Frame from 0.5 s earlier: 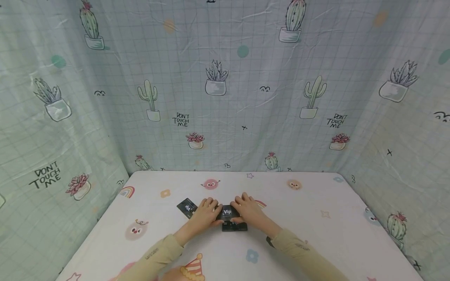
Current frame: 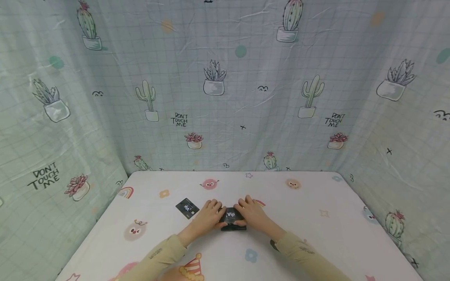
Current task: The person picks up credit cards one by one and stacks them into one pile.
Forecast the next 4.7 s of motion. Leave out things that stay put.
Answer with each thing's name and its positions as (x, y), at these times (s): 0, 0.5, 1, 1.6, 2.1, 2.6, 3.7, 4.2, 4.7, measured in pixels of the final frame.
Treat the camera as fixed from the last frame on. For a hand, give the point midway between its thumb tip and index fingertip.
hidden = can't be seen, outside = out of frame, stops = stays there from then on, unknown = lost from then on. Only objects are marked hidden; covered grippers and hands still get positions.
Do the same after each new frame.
black VIP card: (231, 214) (234, 218) (234, 220) stops
left hand: (225, 217) (228, 220) stops
right hand: (233, 216) (236, 220) (236, 221) stops

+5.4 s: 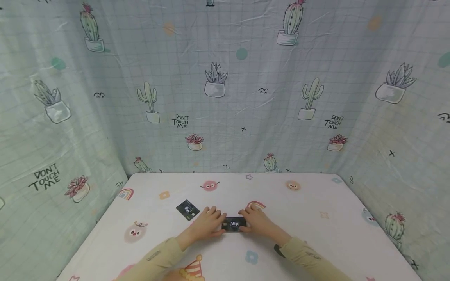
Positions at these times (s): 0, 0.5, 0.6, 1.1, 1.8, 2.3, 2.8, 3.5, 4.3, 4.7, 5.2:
left hand: (224, 224) (216, 225) (214, 225) (206, 223) (191, 217) (183, 210) (179, 208) (184, 208) (185, 214) stops
right hand: (238, 223) (229, 220) (227, 220) (221, 220) (209, 220) (201, 217) (197, 214) (191, 214) (192, 218) (193, 217) (195, 217)

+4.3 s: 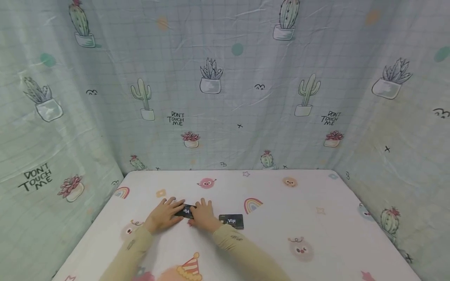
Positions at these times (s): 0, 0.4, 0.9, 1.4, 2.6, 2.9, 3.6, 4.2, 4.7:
black VIP card: (186, 211) (187, 213) (187, 213) (187, 213) (188, 213) (188, 213) (191, 214) (198, 215) (203, 216)
left hand: (182, 212) (180, 214) (179, 212) (180, 214) (182, 215) (182, 216) (186, 218) (193, 220) (199, 220)
right hand: (188, 216) (189, 215) (192, 214) (191, 214) (192, 214) (192, 214) (196, 214) (201, 217) (207, 218)

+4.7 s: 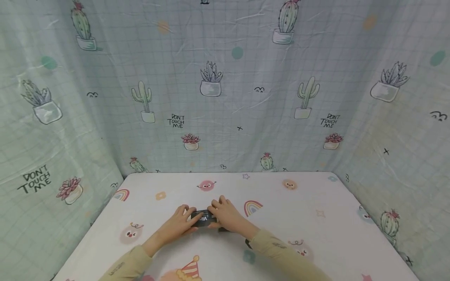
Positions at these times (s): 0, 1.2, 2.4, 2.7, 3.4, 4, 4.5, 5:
black VIP card: (203, 218) (221, 220) (231, 221) stops
left hand: (199, 222) (215, 224) (227, 226) (227, 225) (225, 225) stops
right hand: (207, 220) (223, 221) (236, 223) (236, 223) (239, 223) stops

